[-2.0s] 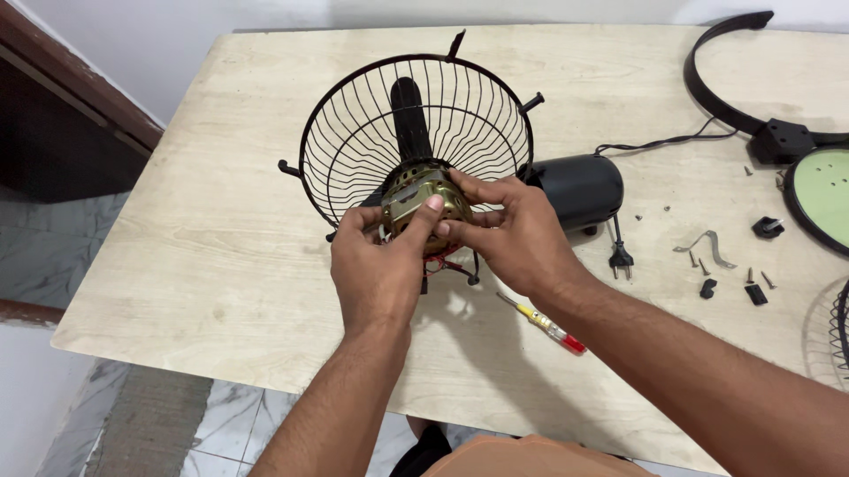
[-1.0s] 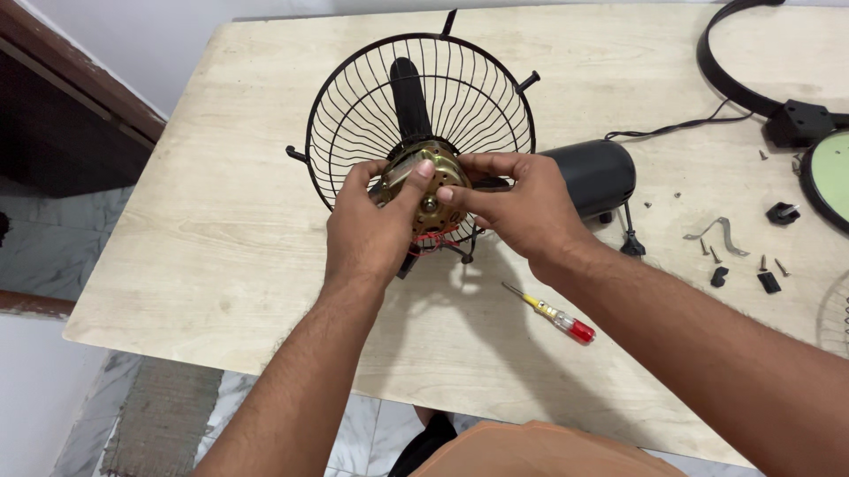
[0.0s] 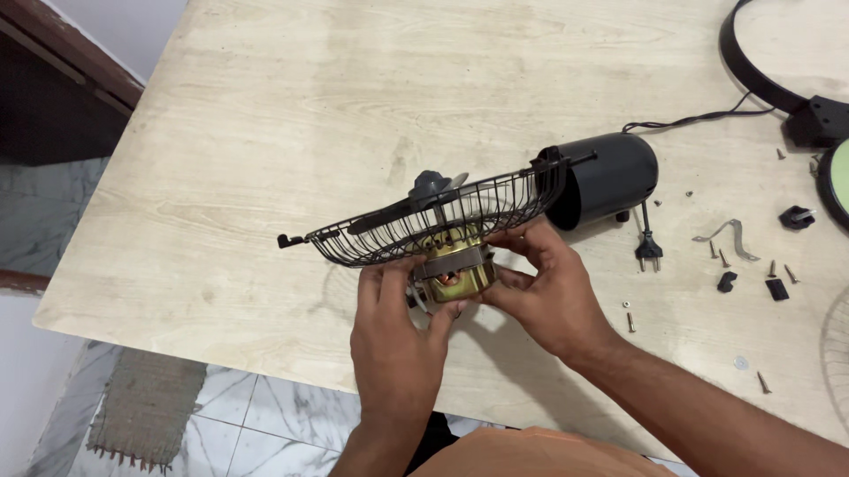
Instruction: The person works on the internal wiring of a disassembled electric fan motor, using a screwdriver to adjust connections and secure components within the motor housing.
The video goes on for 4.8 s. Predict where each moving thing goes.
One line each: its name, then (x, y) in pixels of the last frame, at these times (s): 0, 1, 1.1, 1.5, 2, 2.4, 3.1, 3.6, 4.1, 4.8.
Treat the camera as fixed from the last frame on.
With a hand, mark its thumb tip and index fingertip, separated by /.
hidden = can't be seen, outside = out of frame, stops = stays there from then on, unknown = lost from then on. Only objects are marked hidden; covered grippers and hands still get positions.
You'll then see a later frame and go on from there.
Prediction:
fan motor with wire guard and blades: (447, 238) (455, 153) (453, 145) (443, 176) (452, 199) (446, 193) (446, 188) (445, 192) stops
long motor screw: (630, 321) (630, 321) (630, 321) (630, 321) (630, 321) (630, 321) (626, 326) (501, 194) (477, 184) (475, 178)
left hand: (460, 304)/(419, 259) (470, 207)/(444, 156) (468, 195)/(438, 147) (459, 196)/(414, 157) (486, 258)/(438, 198) (476, 232)/(439, 177) (472, 225)/(432, 170) (472, 228)/(432, 173) (472, 232)/(433, 178) (474, 240)/(433, 182)
right hand: (476, 290)/(486, 245) (479, 227)/(493, 158) (476, 203)/(487, 149) (473, 199)/(476, 171) (497, 252)/(496, 201) (514, 230)/(509, 181) (630, 342)/(637, 329) (515, 199)/(509, 196) (489, 195)/(488, 182) (483, 194)/(485, 176)

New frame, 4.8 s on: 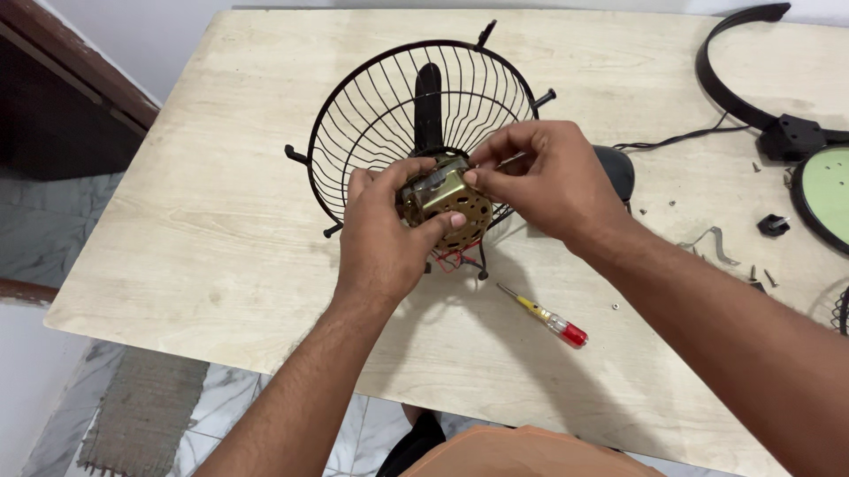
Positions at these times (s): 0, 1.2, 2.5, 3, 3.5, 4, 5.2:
long motor screw: (467, 168) (462, 195) hidden hidden hidden hidden hidden
small metal nut: (614, 307) hidden (500, 188) (458, 173) (463, 175) (472, 182) (479, 185)
left hand: (464, 223)/(428, 170) (471, 205)/(424, 189) (461, 219)/(427, 193) (459, 212)/(423, 187) (467, 213)/(430, 189) (472, 213)/(436, 190) (473, 211)/(437, 187)
right hand: (474, 181)/(477, 167) (477, 211)/(472, 191) (510, 197)/(510, 181) (471, 182)/(462, 167) (479, 184)/(471, 166) (485, 194)/(478, 180) (489, 194)/(488, 187)

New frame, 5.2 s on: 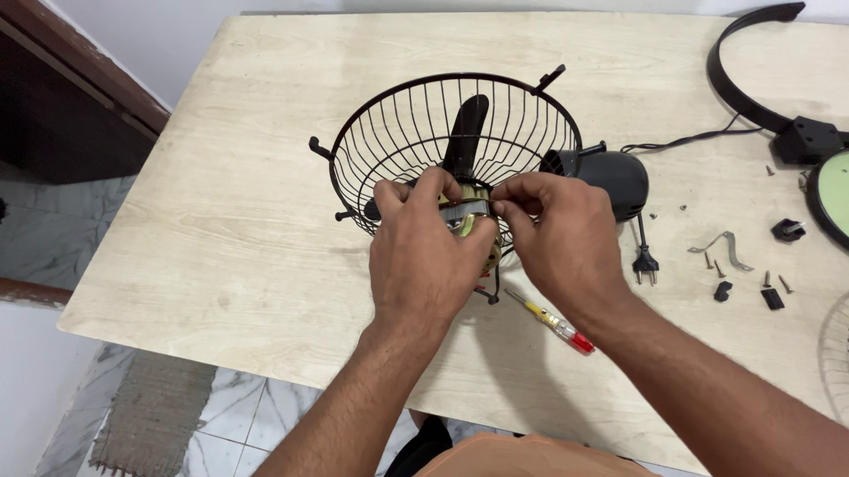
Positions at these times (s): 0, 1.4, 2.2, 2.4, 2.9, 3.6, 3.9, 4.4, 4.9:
small metal nut: (491, 196) (495, 194) (477, 186) (475, 188) hidden hidden hidden (473, 188) (481, 190)
right hand: (500, 203)/(499, 196) (508, 200)/(500, 189) (490, 195)/(483, 179) (493, 199)/(481, 180) (493, 209)/(478, 193) (488, 196)/(479, 182) (503, 192)/(499, 173) (496, 209)/(480, 188) (494, 202)/(483, 186)

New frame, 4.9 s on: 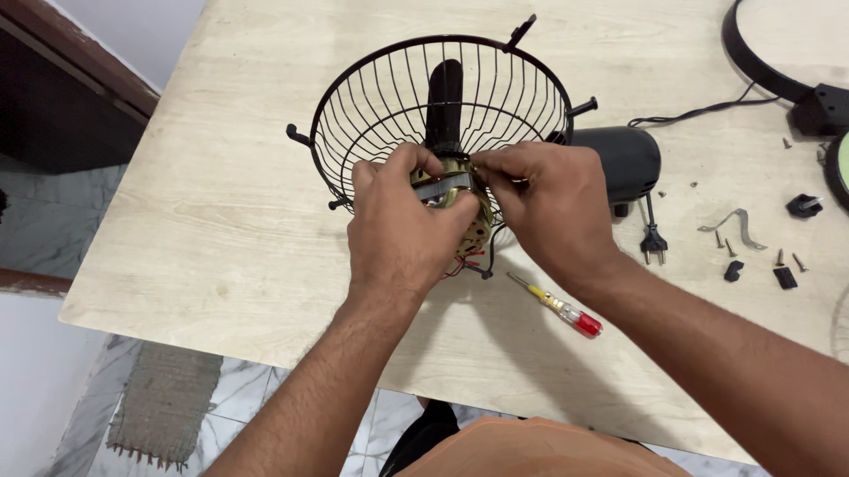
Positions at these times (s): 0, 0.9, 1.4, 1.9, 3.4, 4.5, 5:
fan motor with wire guard and blades: (443, 164) (445, 160) (452, 152) (450, 151) (466, 161) (461, 160) (455, 160)
small metal nut: (472, 162) (478, 161) hidden hidden (489, 188) (485, 188) hidden
left hand: (467, 201)/(435, 176) (468, 200)/(435, 174) (489, 202)/(451, 172) (491, 204)/(448, 166) (488, 217)/(463, 178) (497, 209)/(460, 172) (482, 219)/(450, 177)
right hand: (486, 175)/(474, 157) (485, 167)/(482, 162) (491, 174)/(487, 176) (488, 169)/(488, 184) (501, 196)/(495, 184) (503, 196)/(491, 188) (497, 189)/(484, 191)

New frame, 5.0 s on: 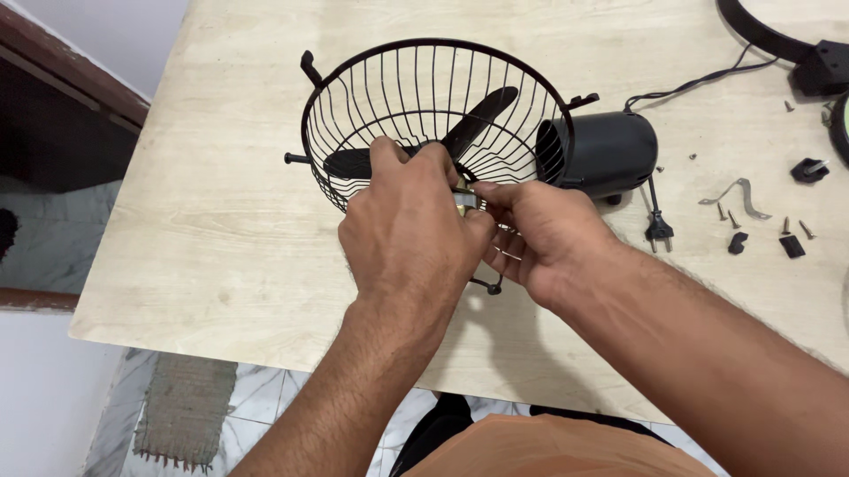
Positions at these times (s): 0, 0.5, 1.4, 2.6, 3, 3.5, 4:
fan motor with wire guard and blades: (443, 164) (440, 165) (431, 160) (421, 161) (406, 164) (393, 169) (396, 176)
left hand: (476, 223)/(440, 182) (475, 223)/(441, 182) (475, 212)/(430, 179) (457, 215)/(422, 177) (440, 211)/(410, 183) (420, 180)/(389, 174) (422, 181)/(391, 172)
right hand: (491, 190)/(478, 192) (475, 187)/(487, 203) (472, 179)/(479, 195) (469, 192)/(467, 203) (545, 232)/(536, 236) (576, 265)/(568, 276) (606, 289)/(594, 294)

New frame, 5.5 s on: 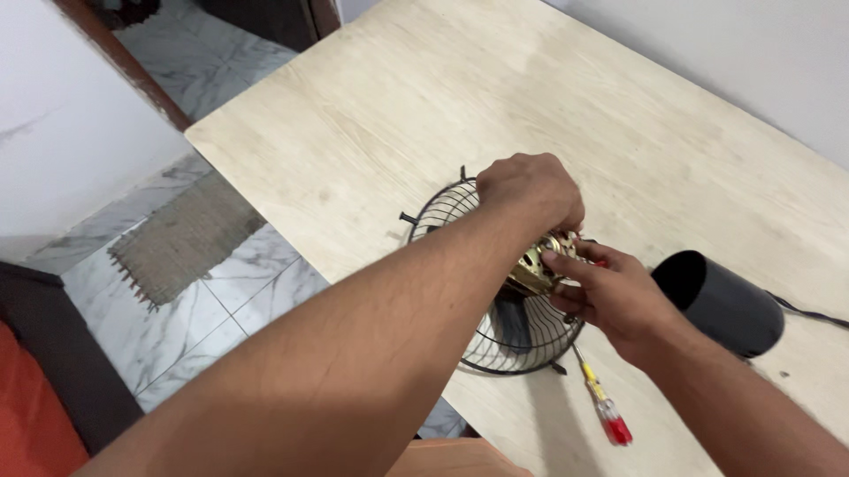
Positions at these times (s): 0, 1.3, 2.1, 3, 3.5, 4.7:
fan motor with wire guard and blades: (520, 272) (551, 259) (563, 247) (567, 239) (566, 241) (555, 251)
yellow and red tester screwdriver: (602, 401) (602, 401) (602, 401) (602, 401) (602, 401) (712, 239)
black box capacitor: (533, 242) (533, 242) (533, 242) (550, 268) (572, 182) (578, 204)
left hand: (568, 226)/(542, 209) (577, 256)/(539, 193) (584, 219)/(544, 203) (551, 261)/(523, 256) (563, 172)/(558, 168) (572, 264)/(583, 270)
right hand: (551, 257)/(549, 252) (650, 265)/(644, 257) (617, 218)/(605, 226) (656, 301)/(666, 288) (615, 245)/(619, 231) (698, 253)/(719, 249)

